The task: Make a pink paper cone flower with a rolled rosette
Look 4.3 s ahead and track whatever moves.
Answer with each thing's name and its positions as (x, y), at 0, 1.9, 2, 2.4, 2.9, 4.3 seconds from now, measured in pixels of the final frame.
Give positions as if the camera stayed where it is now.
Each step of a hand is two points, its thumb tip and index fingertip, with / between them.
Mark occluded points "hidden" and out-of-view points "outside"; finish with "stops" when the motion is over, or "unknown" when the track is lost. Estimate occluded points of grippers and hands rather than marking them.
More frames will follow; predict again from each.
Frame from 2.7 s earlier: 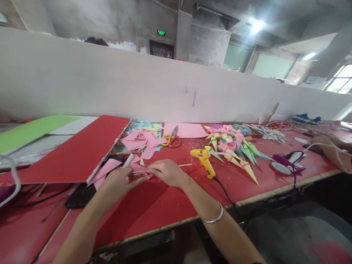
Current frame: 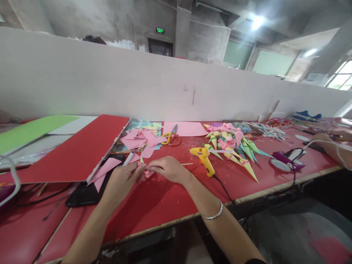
thin wooden stick: (168, 166) (159, 167) (156, 163) (168, 159) (172, 156) (172, 156)
curled pink paper petals: (143, 167) (138, 168) (133, 167) (133, 160) (147, 162) (148, 160)
left hand: (145, 166)/(140, 181) (133, 167)/(128, 182) unknown
right hand: (146, 170)/(147, 174) (150, 169)/(147, 174) (152, 163)/(149, 166) (163, 154)/(159, 148) (149, 162)/(148, 159) (152, 159)/(150, 165)

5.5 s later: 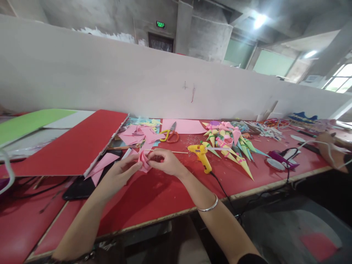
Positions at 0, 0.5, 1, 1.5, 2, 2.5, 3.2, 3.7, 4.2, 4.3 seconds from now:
curled pink paper petals: (144, 158) (143, 160) (145, 159) (144, 157) (145, 157) (152, 151) (158, 156) stops
curled pink paper petals: (146, 169) (146, 169) (146, 169) (146, 169) (146, 169) (146, 169) (146, 169) (149, 163) (147, 161) (146, 162)
right hand: (148, 163)/(146, 164) (147, 163)/(147, 164) (149, 160)/(151, 160) (149, 159)/(152, 159) (150, 158)/(150, 157) (157, 149)/(155, 150) (165, 155)/(162, 151) (149, 159)/(151, 168) (145, 166)/(147, 165) (146, 166)/(147, 166)

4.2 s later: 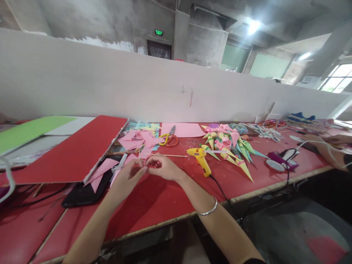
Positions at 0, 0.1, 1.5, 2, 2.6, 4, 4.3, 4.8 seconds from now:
curled pink paper petals: (146, 166) (145, 167) (141, 193) (142, 168) (146, 162) (143, 162) (150, 166) (154, 169)
left hand: (148, 167)/(142, 170) (147, 164)/(136, 172) (131, 157)/(135, 160) (129, 156)/(133, 159) (149, 166)/(146, 164) (137, 168)/(136, 172) (143, 171)/(142, 176) (146, 172)/(140, 184)
right hand: (145, 170)/(146, 169) (146, 171)/(147, 170) (143, 202)/(145, 195) (149, 170)/(150, 169) (151, 163)/(153, 161) (147, 165)/(147, 160) (183, 196)/(188, 198) (203, 165)/(202, 160)

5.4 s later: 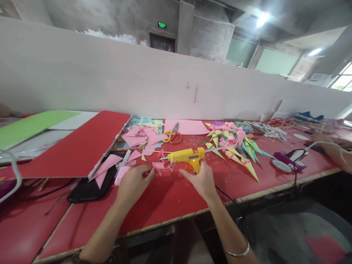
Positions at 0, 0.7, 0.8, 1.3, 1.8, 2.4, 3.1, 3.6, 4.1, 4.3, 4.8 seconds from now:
yellow hot glue gun: (189, 156) (185, 159) (185, 159) (185, 160) (185, 159) (187, 159) (187, 159) (187, 160) (201, 153) (210, 150) (211, 151)
curled pink paper petals: (161, 167) (161, 168) (161, 168) (161, 167) (160, 166) (160, 166) (160, 166) (160, 166) (156, 169) (155, 170) (150, 170)
left hand: (153, 169)/(153, 177) (154, 169)/(153, 178) (154, 169)/(152, 178) (154, 169)/(151, 180) (154, 169)/(149, 181) stops
right hand: (183, 169)/(192, 165) (184, 170)/(187, 165) (185, 170)/(187, 164) (186, 171)/(187, 167) (188, 171)/(188, 164) (191, 171)/(191, 166) (192, 171)/(192, 167) (191, 171)/(192, 165) (204, 162)/(205, 157) (211, 159)/(211, 155) (213, 167)/(215, 165)

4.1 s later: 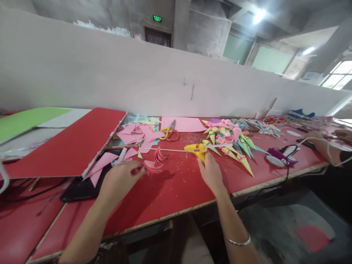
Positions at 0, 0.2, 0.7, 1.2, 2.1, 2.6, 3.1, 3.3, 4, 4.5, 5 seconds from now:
yellow hot glue gun: (198, 150) (206, 147) stops
curled pink paper petals: (159, 155) (159, 155) (159, 155) (159, 156) (156, 173) (154, 173) (154, 173) (155, 173) (155, 173) stops
curled pink paper petals: (153, 167) (151, 168) (146, 168) (146, 170) (148, 175) (149, 175) (150, 175) (150, 176) (151, 176) stops
right hand: (200, 159)/(201, 154) (208, 155)/(207, 152) (210, 164)/(211, 161) (162, 156)/(161, 154) (157, 172)/(156, 174) stops

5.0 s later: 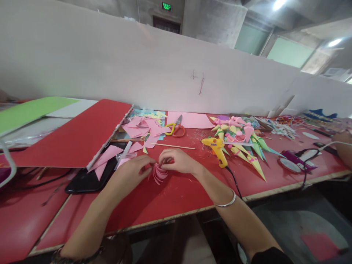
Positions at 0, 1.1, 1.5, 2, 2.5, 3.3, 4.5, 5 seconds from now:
curled pink paper petals: (162, 172) (164, 168) (164, 167) (164, 167) (162, 166) (161, 161) stops
curled pink paper petals: (157, 175) (158, 171) (158, 170) (158, 169) (158, 167) (156, 160) stops
right hand: (161, 167)/(160, 168) (159, 165)/(161, 165) (160, 164)/(161, 164) (160, 162)/(162, 163) (159, 167)/(160, 167) (159, 160)/(162, 160) (157, 164)/(160, 166) (157, 164)/(161, 166)

